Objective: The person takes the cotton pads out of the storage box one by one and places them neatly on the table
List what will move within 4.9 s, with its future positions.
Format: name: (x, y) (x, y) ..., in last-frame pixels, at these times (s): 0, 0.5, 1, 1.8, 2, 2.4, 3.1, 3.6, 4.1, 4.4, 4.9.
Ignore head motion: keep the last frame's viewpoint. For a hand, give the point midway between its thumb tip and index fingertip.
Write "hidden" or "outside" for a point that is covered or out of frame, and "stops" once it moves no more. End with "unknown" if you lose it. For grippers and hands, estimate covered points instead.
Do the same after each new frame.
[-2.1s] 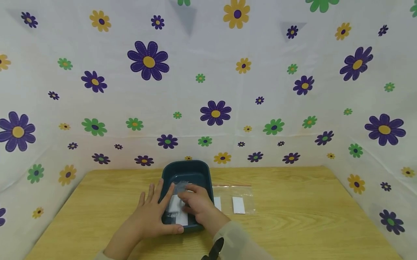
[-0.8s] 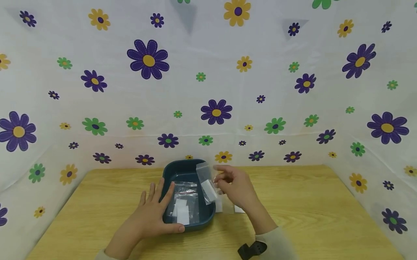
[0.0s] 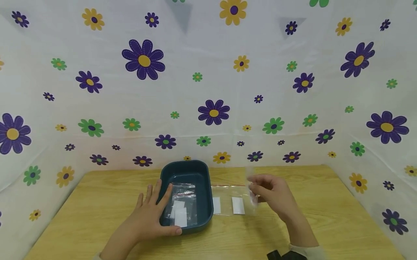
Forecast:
small clear zip bag with cotton pad: (251, 189) (248, 189) (256, 188) (262, 187) (261, 187) (268, 191) (267, 199) stops
right hand: (242, 179) (246, 176) (250, 176) (254, 175) (254, 175) (260, 177) (261, 183) (262, 183) (264, 184) (265, 183) (250, 177)

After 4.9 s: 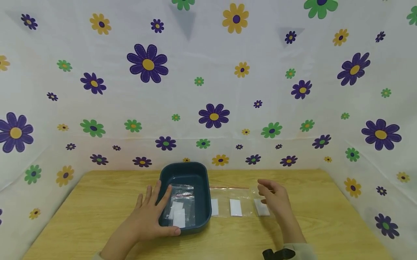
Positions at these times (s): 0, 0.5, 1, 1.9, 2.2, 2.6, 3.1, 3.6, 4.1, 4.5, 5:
clear zip bag with cotton pad: (181, 206) (181, 206) (181, 206) (178, 206) (178, 206) (177, 205) (177, 204) (185, 196) (204, 194) (221, 192) (242, 189)
right hand: (248, 179) (202, 178) (181, 180) (176, 184) (180, 181) (177, 182) (175, 183) (184, 176) (200, 180) (217, 178) (235, 176)

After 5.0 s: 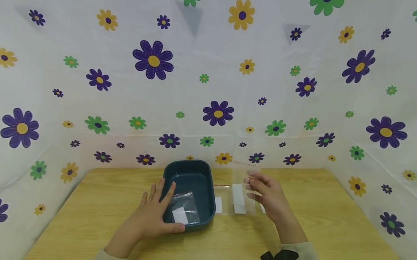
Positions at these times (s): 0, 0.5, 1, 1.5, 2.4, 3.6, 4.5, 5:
clear zip bag with cotton pad: (246, 187) (257, 185) (264, 186) (278, 186) (292, 188) (294, 201) (293, 205) (293, 205)
right hand: (239, 174) (249, 171) (255, 171) (268, 170) (283, 173) (284, 183) (295, 188) (295, 188)

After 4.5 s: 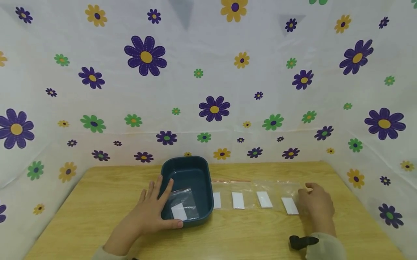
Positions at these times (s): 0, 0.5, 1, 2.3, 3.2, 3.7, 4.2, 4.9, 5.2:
right hand: (293, 182) (293, 183) (275, 174) (200, 167) (187, 169) (185, 172) (182, 176) (177, 180) (178, 179)

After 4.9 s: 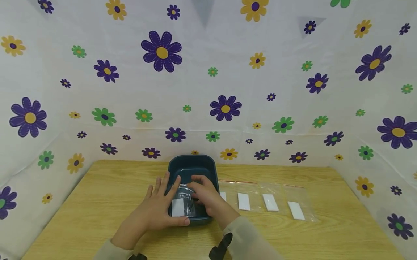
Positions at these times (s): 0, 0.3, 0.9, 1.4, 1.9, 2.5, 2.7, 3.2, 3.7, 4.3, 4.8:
clear zip bag with cotton pad: (184, 201) (184, 202) (181, 201) (201, 186) (222, 185) (240, 194) (242, 195) (270, 188) (285, 187) (300, 186) (318, 189)
right hand: (185, 177) (186, 176) (179, 188) (198, 174) (217, 174) (233, 180) (237, 180) (265, 175) (279, 174) (293, 173) (312, 175)

